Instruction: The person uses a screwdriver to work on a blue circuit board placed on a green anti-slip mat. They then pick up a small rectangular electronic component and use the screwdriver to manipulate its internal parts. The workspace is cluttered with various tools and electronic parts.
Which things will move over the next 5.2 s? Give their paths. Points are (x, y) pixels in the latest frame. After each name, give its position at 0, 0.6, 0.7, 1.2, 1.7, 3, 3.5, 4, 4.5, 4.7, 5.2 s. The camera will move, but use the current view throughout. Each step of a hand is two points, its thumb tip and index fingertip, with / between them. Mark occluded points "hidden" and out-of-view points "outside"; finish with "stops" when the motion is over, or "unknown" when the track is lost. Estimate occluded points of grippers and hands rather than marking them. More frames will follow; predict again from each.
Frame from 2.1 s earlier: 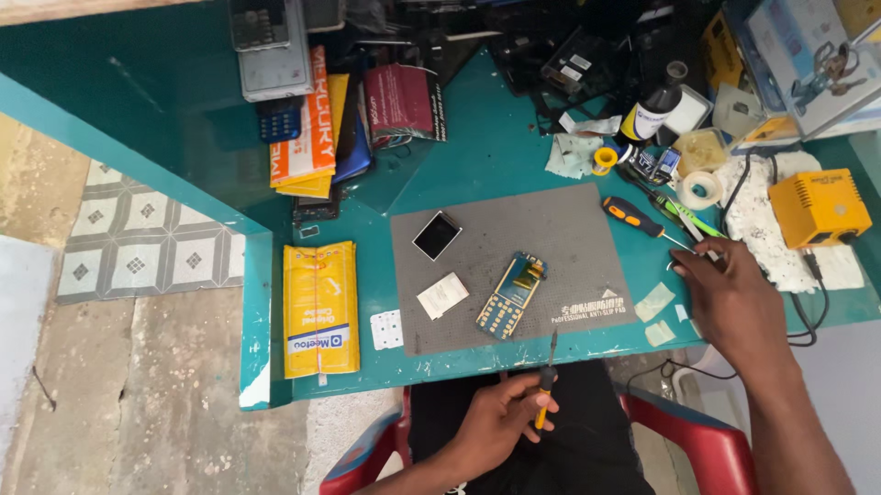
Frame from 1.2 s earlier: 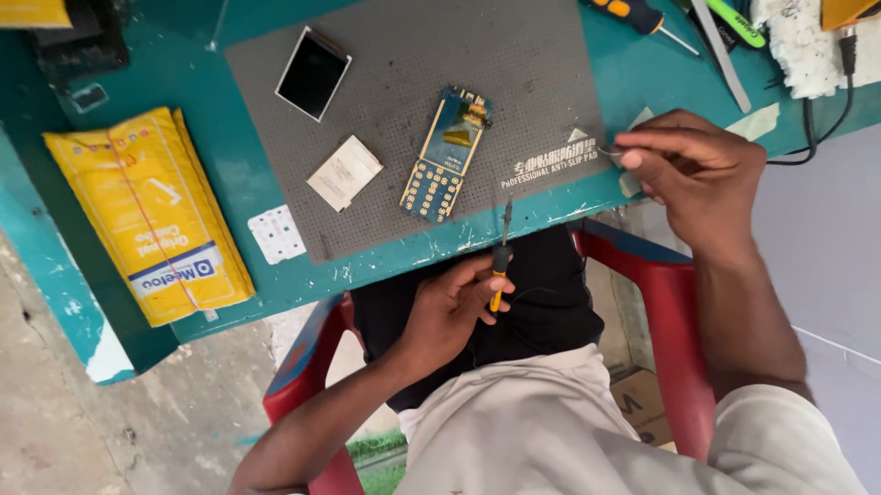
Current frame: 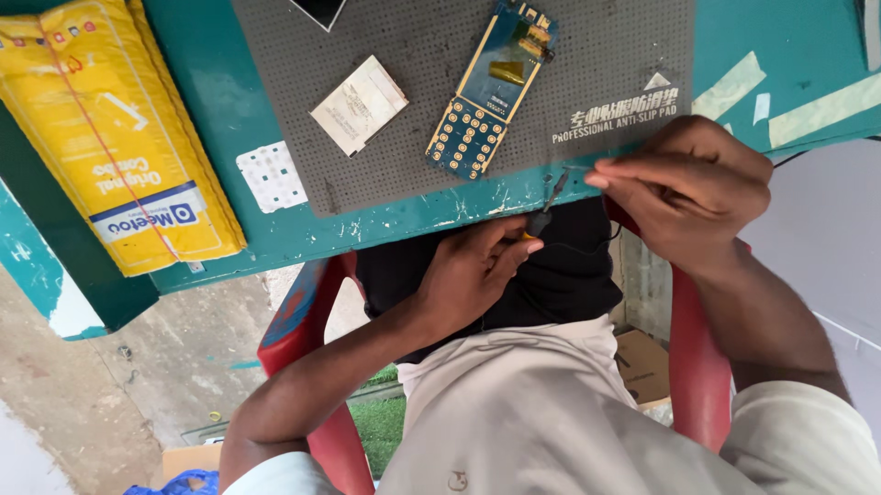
yellow and black soldering iron: (540, 220) (539, 221) (537, 223) (539, 224) (537, 225) (533, 226) (534, 226) (538, 225) (538, 229) (536, 228) (536, 237)
small thin metal blade: (578, 168) (584, 148) (589, 160) (587, 147) (595, 154) (588, 159) (584, 166) (577, 190) (581, 167) hidden hidden
left hand: (532, 251)/(524, 227) (537, 255)/(523, 231) (537, 254)/(519, 232) (543, 257)/(515, 233) (533, 250)/(522, 232) (514, 251)/(532, 225) (521, 248)/(531, 228) (536, 253)/(523, 231) (538, 257)/(519, 232) (536, 257)/(518, 235) (538, 268)/(523, 248)
right hand: (599, 174)/(618, 161) (603, 167)/(617, 156) (603, 165)/(620, 150) (597, 162)/(612, 151) (610, 157)/(625, 151) (612, 157)/(619, 150) (614, 162)/(613, 159) (608, 170)/(613, 166) (621, 152)/(626, 153) (769, 88)/(759, 84) outside

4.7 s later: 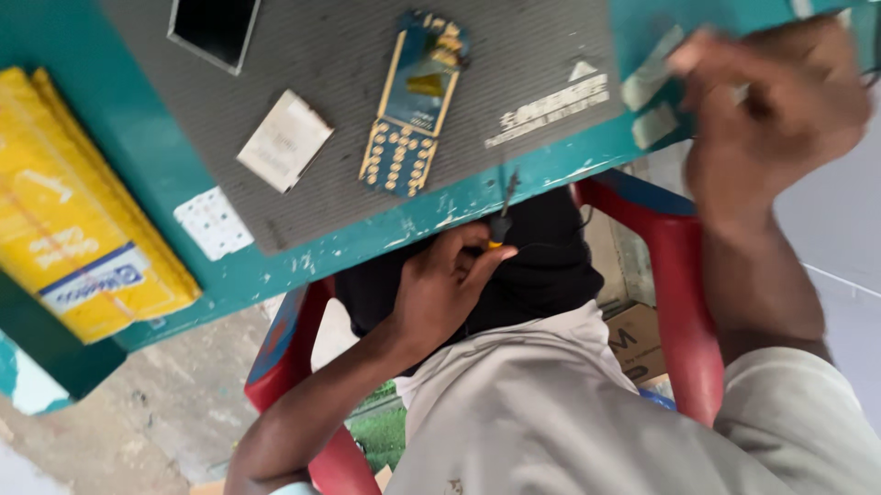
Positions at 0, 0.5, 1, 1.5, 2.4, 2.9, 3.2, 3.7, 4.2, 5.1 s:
yellow and black soldering iron: (501, 226) (503, 235) (509, 239) (546, 251) (576, 207) (560, 214) stops
blue phone circuit board: (414, 103) (414, 103) (414, 103) (414, 103) (437, 108) stops
left hand: (505, 255)/(484, 235) (508, 266)/(492, 247) (510, 273)/(499, 252) (523, 315)/(512, 258) (433, 201)/(373, 153) (436, 198)/(381, 159) stops
right hand: (712, 57)/(700, 55) outside (802, 45)/(805, 12) (550, 252)/(522, 269) (575, 232)/(591, 211) (565, 244)/(574, 214) (568, 243)/(576, 214) (564, 236)/(569, 209) (563, 240)/(563, 207) (562, 246)/(566, 210)

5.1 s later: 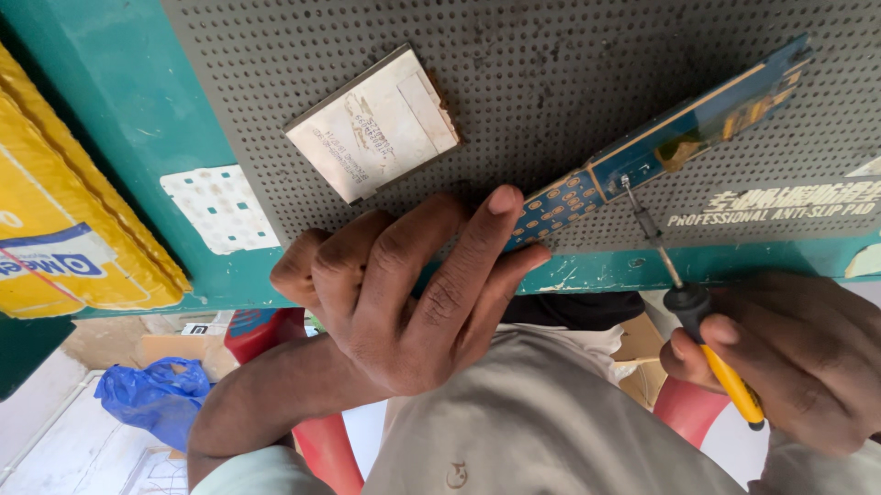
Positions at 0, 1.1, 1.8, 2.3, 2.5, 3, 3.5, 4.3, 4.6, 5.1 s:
yellow and black soldering iron: (688, 302) (682, 310) (784, 287) (805, 256) (770, 258) (708, 300) (746, 336) (709, 310) stops
blue phone circuit board: (643, 153) (640, 155) (638, 124) (630, 109) (638, 99) (650, 150) (648, 155) (651, 155) (652, 157) (660, 154)
left hand: (547, 255)/(495, 196) (550, 256)/(499, 198) (541, 268)/(500, 175) (550, 256)/(480, 171) (555, 245)/(489, 163) (553, 262)/(507, 191) (554, 251)/(496, 194) (559, 250)/(499, 195) stops
right hand: (664, 336)/(711, 323) (669, 339)/(717, 329) (785, 310)/(821, 283) (792, 290)/(861, 272) (746, 301)/(803, 288) (698, 330)/(736, 314) (703, 348)/(723, 333) (679, 351)/(711, 331) stops

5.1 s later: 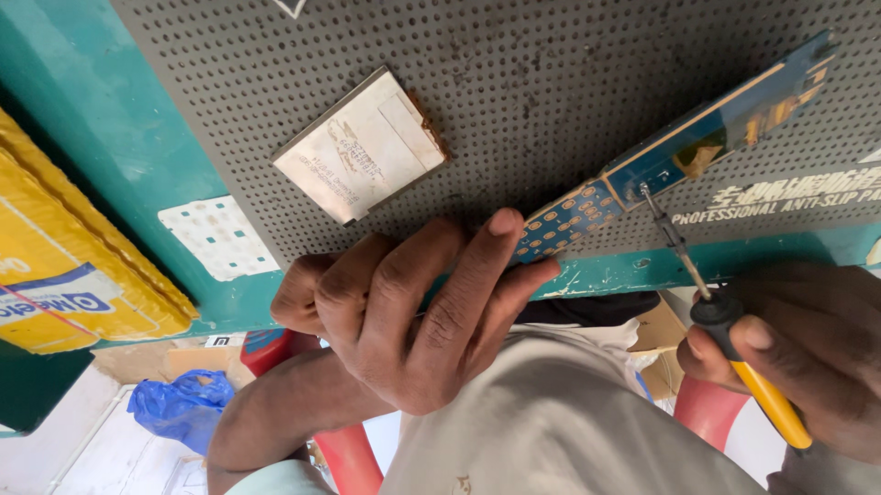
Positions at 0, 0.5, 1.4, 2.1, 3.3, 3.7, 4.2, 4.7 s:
right hand: (688, 349)/(720, 338) (692, 343)/(724, 331) (690, 346)/(704, 329) (701, 349)/(703, 337) (707, 360)/(710, 339) (730, 358)/(705, 335) (727, 358)/(705, 335) (690, 349)/(705, 333)

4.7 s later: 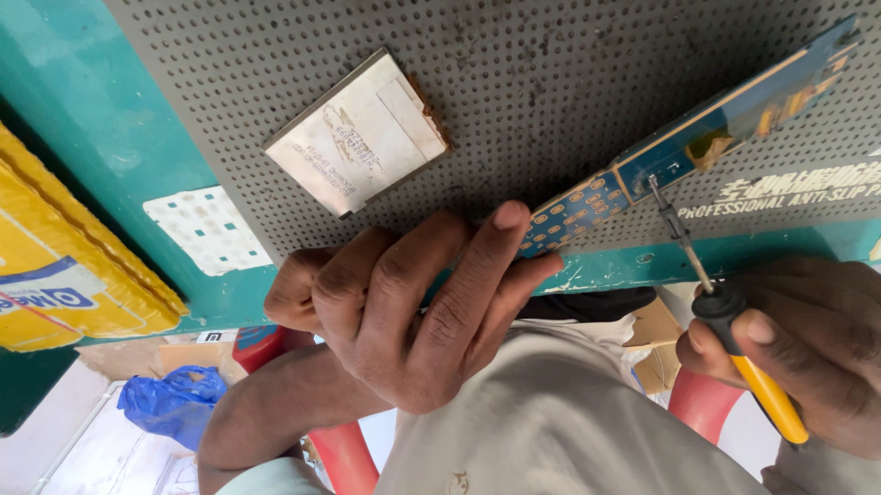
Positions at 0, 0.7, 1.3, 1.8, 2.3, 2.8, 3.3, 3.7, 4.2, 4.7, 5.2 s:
yellow and black soldering iron: (719, 304) (842, 350) (817, 228) (790, 236) (708, 282) (699, 272) (690, 264) (698, 275) stops
blue phone circuit board: (670, 150) (672, 157) (646, 146) (652, 143) (645, 142) (640, 131) (641, 133) stops
left hand: (562, 261)/(500, 209) (562, 270)/(494, 207) (558, 273)/(467, 206) (554, 262)/(475, 201) (553, 258)/(473, 212) (554, 253)/(473, 203) (554, 252)/(476, 205) (558, 254)/(481, 210) stops
right hand: (697, 352)/(717, 337) (775, 339)/(765, 309) (804, 250)/(801, 241) (777, 262)/(791, 244) (689, 313)/(729, 303) (681, 305)/(724, 304) (689, 289)/(702, 284) (682, 311)/(711, 289) (683, 305)/(701, 298) (678, 310)/(721, 312) (679, 313)/(704, 301)

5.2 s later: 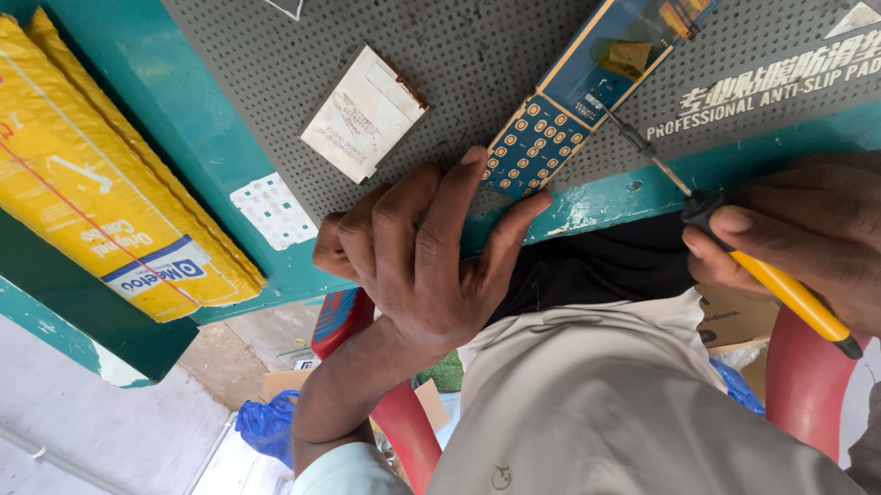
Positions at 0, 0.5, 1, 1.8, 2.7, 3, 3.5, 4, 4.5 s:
yellow and black soldering iron: (703, 210) (701, 213) (705, 212) (711, 211) (709, 213) (712, 214) (724, 217) (785, 213) (732, 204)
right hand: (699, 254)/(712, 233) (697, 253)/(714, 232) (705, 251)/(710, 233) (718, 233)/(715, 239) (721, 229)/(725, 256) (723, 224)/(730, 258) (724, 238)/(736, 255) (762, 232)/(783, 210) (726, 229)/(766, 221)

